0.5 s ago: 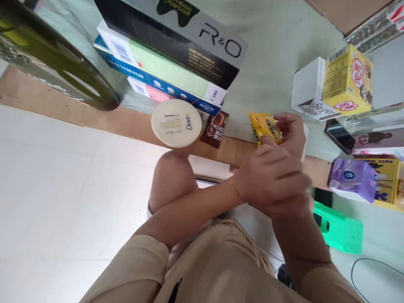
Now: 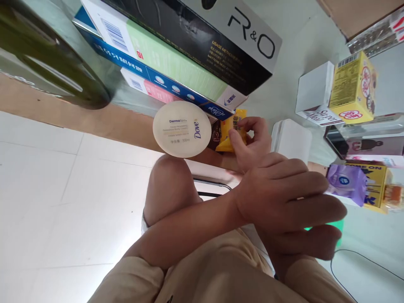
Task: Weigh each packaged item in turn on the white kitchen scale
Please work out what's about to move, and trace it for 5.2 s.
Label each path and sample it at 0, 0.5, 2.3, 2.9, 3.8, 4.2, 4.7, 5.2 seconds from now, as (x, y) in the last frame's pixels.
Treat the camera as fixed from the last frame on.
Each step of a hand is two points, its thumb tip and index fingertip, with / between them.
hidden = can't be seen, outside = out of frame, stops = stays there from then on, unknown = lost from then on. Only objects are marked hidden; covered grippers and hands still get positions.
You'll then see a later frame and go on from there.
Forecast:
purple tissue pack: (347, 183) (347, 183) (328, 139) (315, 136) (315, 136) (308, 136) (311, 16) (266, 22)
left hand: (343, 229)/(329, 214) (322, 205)/(303, 197) (321, 167)/(324, 136) (305, 152)/(294, 142) (315, 158)/(299, 150) (309, 157)/(297, 149) (307, 176)/(285, 179) (330, 212)/(279, 188)
right hand: (232, 131)/(238, 128) (293, 175)/(292, 172) (337, 175)/(335, 152) (351, 162)/(333, 149) (356, 157)/(395, 137) (283, 149)/(320, 126) (303, 47)/outside outside

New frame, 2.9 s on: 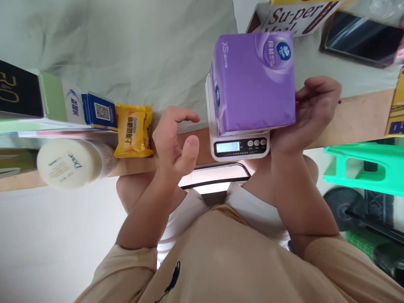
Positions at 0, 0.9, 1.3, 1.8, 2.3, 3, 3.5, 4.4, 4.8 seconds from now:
purple tissue pack: (254, 82) (254, 82) (244, 89) outside outside (42, 52) stops
clear-wrapped pastry snack: outside outside outside outside outside outside outside outside (242, 100)
left hand: (194, 139)/(197, 122) (197, 147)/(206, 132) (141, 170)/(172, 145) (192, 178)/(196, 177) (200, 231)/(188, 192) (172, 200)/(181, 190) (247, 202)/(232, 188) outside (243, 149)/(237, 100)
right hand: (333, 99)/(302, 87) (290, 108)/(343, 26) (208, 130)/(252, 64) unknown

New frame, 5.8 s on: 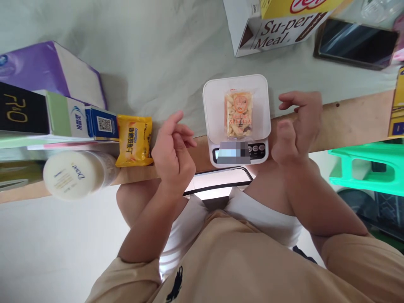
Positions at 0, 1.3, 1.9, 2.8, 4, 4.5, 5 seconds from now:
clear-wrapped pastry snack: (239, 114) (239, 114) (244, 106) (134, 139) (124, 136) stops
yellow WATER box: (398, 101) (398, 101) (398, 101) (398, 101) (398, 101) (398, 101) outside
left hand: (178, 133)/(189, 118) (213, 162)/(209, 166) (251, 204)/(229, 199) (256, 261)/(235, 224) (240, 225)/(226, 215) outside outside
right hand: (280, 124)/(271, 102) (225, 148)/(223, 84) (229, 151)/(260, 68) (135, 166)/(102, 119) (390, 169)/outside outside outside

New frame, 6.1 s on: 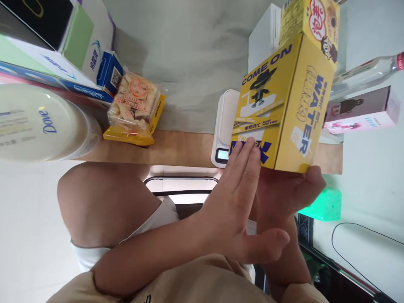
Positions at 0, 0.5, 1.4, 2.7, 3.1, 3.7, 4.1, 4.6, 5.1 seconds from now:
yellow WATER box: (284, 105) (261, 105) (288, 115) (288, 115) (288, 115) (275, 112) (219, 21) (165, 29) (142, 11)
left hand: (294, 271)/(256, 150) (264, 230)/(248, 139) (216, 184)/(230, 149) (210, 185)/(225, 141) (222, 178)/(236, 139) (253, 201)/(241, 128) (200, 165)/(182, 79) (223, 113)/(189, 74) (208, 96)/(186, 61)
right hand: (312, 163)/(288, 144) (301, 154)/(279, 141) (312, 197)/(297, 182) unknown

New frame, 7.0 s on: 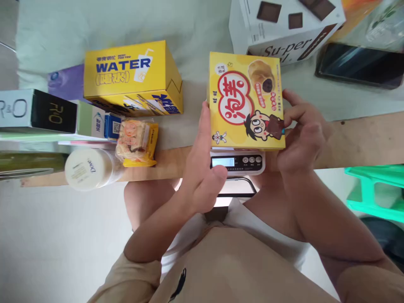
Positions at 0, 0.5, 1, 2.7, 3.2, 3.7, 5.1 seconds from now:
yellow cream puff box: (246, 101) (243, 99) (243, 99) (233, 83) (163, 60) (125, 48) (101, 42)
white Super Meal box: (284, 29) (284, 29) (284, 29) (284, 29) (284, 29) (284, 29) (283, 10)
left hand: (218, 177)/(211, 99) (177, 144)/(189, 131) (178, 151)/(182, 164) (194, 197)/(194, 127) (211, 194)/(217, 175) (197, 201)/(204, 184) outside
right hand: (314, 119)/(274, 131) (343, 105)/(299, 126) (337, 102)/(294, 125) (266, 125)/(308, 71) unknown

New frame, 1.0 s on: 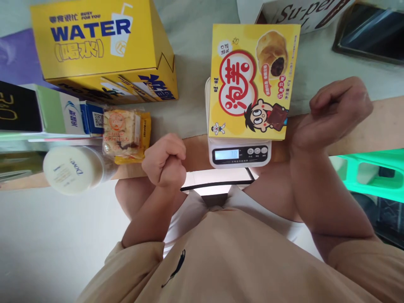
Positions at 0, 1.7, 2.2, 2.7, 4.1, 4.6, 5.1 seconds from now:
yellow cream puff box: (254, 82) (263, 57) (150, 20) outside outside stops
white Super Meal box: (297, 13) (297, 13) (297, 13) (297, 13) outside hidden (266, 92)
left hand: (179, 148)/(183, 161) (205, 202)/(203, 121) (217, 191)/(222, 170) (205, 202)/(210, 181) outside unknown
right hand: (363, 86)/(307, 113) (296, 118)/(366, 40) unknown

